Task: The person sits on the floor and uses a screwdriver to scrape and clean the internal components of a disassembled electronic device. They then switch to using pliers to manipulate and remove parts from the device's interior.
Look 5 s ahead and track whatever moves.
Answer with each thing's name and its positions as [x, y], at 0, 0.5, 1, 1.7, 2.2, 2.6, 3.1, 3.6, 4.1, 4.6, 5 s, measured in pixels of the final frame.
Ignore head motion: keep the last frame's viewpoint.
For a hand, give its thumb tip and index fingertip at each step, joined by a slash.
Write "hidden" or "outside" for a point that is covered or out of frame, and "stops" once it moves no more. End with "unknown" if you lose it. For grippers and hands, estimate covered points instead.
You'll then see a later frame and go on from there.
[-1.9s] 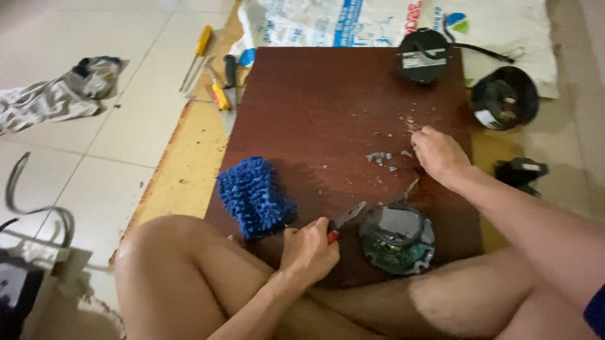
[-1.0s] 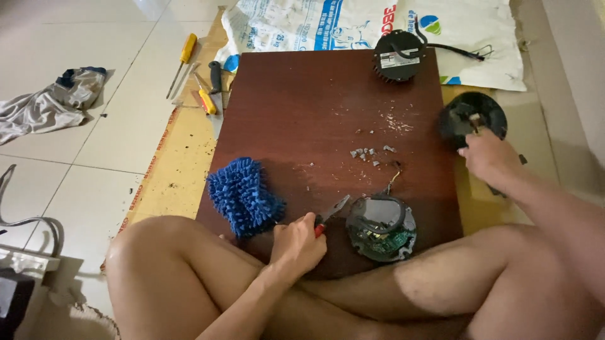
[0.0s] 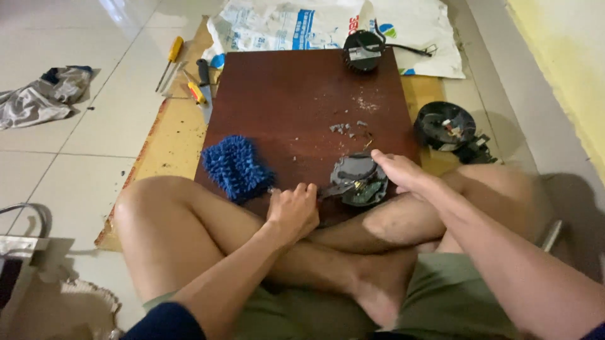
red-handled pliers: [317, 195] [295, 197] [294, 197] [319, 204] [296, 201] [297, 205] [297, 204] [294, 198] [300, 207] [315, 200] [309, 195]
left hand: [308, 204]/[308, 197] [301, 199]/[297, 205] [325, 207]/[317, 200] [311, 212]/[308, 213] [297, 204]/[299, 198] [307, 221]/[306, 214] [312, 208]/[310, 207] [308, 194]/[303, 195] [312, 207]/[304, 205] [312, 194]/[312, 198] [299, 194]/[301, 190]
right hand: [370, 150]/[381, 160] [357, 167]/[378, 171] [359, 165]/[390, 165] [363, 159]/[376, 160] [367, 161]/[379, 166] [367, 163]/[381, 167] [370, 162]/[383, 165] [370, 162]/[384, 166] [368, 166]/[387, 167] [371, 161]/[385, 166] [362, 164]/[368, 173]

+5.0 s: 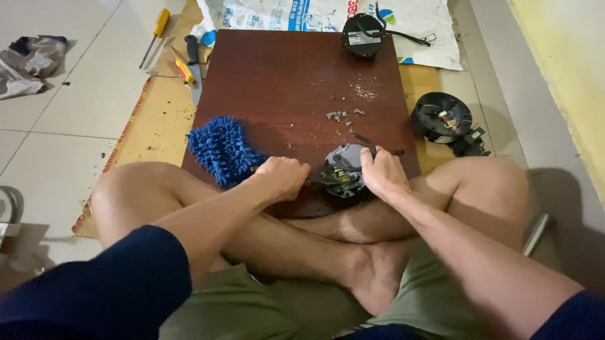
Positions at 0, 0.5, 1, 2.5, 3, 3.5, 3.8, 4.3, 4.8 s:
red-handled pliers: [306, 181] [292, 188] [291, 199] [270, 202] [289, 196] [287, 183] [297, 190] [298, 192] [274, 156]
round device with gray-coated circuit board: [347, 171] [334, 179] [344, 177] [338, 177] [329, 181] [345, 158] stops
left hand: [295, 180]/[298, 176] [296, 210]/[289, 197] [304, 195]/[312, 191] [301, 201]/[294, 200] [294, 189]/[289, 193] [289, 185]/[289, 178] [297, 190]/[296, 181] [301, 192]/[297, 185] [283, 163]/[266, 165]
right hand: [363, 151]/[368, 160] [348, 153]/[355, 162] [354, 152]/[362, 161] [358, 162]/[369, 164] [350, 164]/[355, 161] [359, 147]/[381, 144] [339, 190]/[337, 171] [341, 184]/[335, 173] [425, 125]/[420, 127]

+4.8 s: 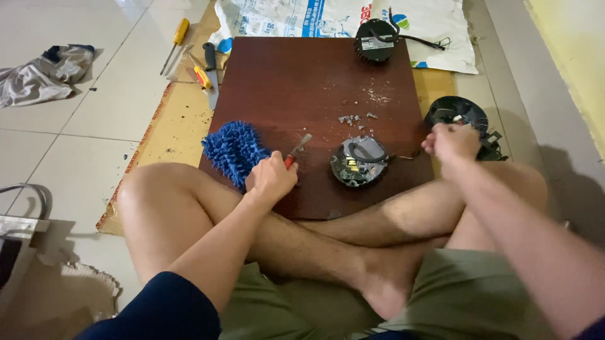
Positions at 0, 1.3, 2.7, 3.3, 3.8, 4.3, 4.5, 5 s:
red-handled pliers: [290, 159] [278, 154] stops
blue-handled screwdriver: hidden [282, 175] [300, 182] [300, 189] [303, 198] [305, 198] [308, 201] [307, 212]
blue microfiber mitt: [235, 153] [237, 146] [235, 135] stops
left hand: [296, 166]/[279, 168] [300, 198]/[292, 182] [294, 177]/[286, 183] [301, 189]/[291, 196] [302, 202]/[302, 203] [309, 202]/[312, 198] [308, 206]/[314, 202] [301, 220]/[310, 212]
right hand: [438, 130]/[433, 132] [370, 159]/[385, 158] [404, 135]/[410, 148] [381, 137]/[392, 150] [376, 153]/[393, 150] [376, 162]/[387, 146] [368, 167]/[379, 139] [373, 168]/[374, 145]

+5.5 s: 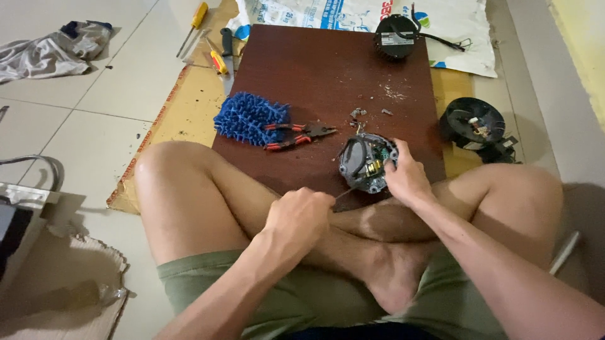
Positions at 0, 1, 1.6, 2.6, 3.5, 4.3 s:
round device with gray-coated circuit board: [368, 162] [379, 154] [371, 158] [368, 159] [377, 155] [375, 158]
blue-handled screwdriver: [333, 199] [339, 181] [351, 193] [337, 189] [343, 191] [363, 186]
left hand: [320, 210]/[324, 214] [334, 189]/[342, 180] [347, 202]/[349, 203] [326, 193]/[330, 195] [339, 194]/[343, 197] [352, 205]/[353, 211]
right hand: [386, 161]/[391, 142] [386, 151]/[395, 143] [390, 154]/[400, 141] [387, 156]/[395, 146] [397, 151]/[406, 141] [384, 159]/[389, 139]

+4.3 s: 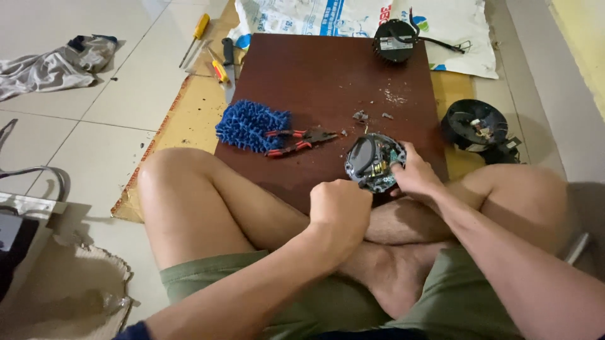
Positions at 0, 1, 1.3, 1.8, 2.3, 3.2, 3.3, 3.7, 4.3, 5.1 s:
blue-handled screwdriver: [363, 191] [346, 189] [336, 186] [329, 184] [333, 174] [319, 186] [318, 189] [322, 191] [334, 185] [356, 185]
left hand: [352, 210]/[353, 217] [335, 190]/[333, 197] [328, 177]/[321, 179] [316, 186]/[316, 190] [324, 175]/[321, 176] [312, 189]/[305, 189] [310, 189]/[303, 192] [317, 192]/[305, 196] [328, 181]/[312, 186] [343, 189]/[340, 195]
right hand: [384, 164]/[388, 143] [392, 161]/[398, 146] [384, 162]/[395, 145] [383, 162]/[392, 147] [397, 157]/[405, 145] [388, 160]/[391, 139] [393, 161]/[395, 141] [395, 160]/[397, 143] [395, 156]/[396, 141] [395, 155]/[400, 140]

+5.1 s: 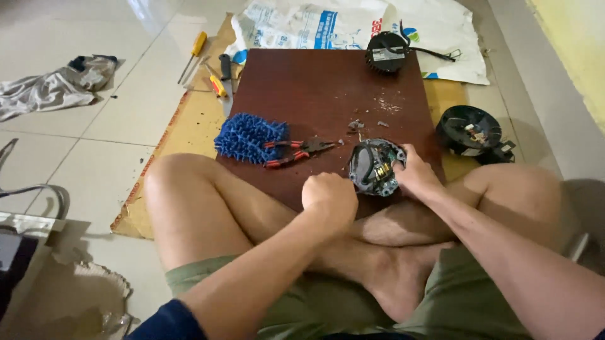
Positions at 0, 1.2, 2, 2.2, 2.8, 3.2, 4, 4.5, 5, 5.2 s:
blue-handled screwdriver: [355, 193] [329, 196] [335, 195] [340, 199] [333, 203] [338, 199] [343, 204] [350, 203] [358, 195] [359, 195]
left hand: [342, 198]/[340, 204] [318, 207]/[312, 210] [335, 195]/[335, 199] [337, 201]/[339, 202] [324, 204]/[337, 202] [332, 203]/[341, 194] [347, 212]/[352, 202] [347, 212]/[353, 204] [352, 217]/[360, 198] [348, 219]/[356, 199]
right hand: [393, 162]/[397, 147] [395, 164]/[400, 151] [388, 165]/[393, 154] [393, 163]/[397, 155] [389, 166]/[396, 156] [396, 167]/[405, 154] [389, 169]/[403, 150] [389, 177]/[400, 151] [397, 174]/[407, 152] [400, 174]/[407, 146]

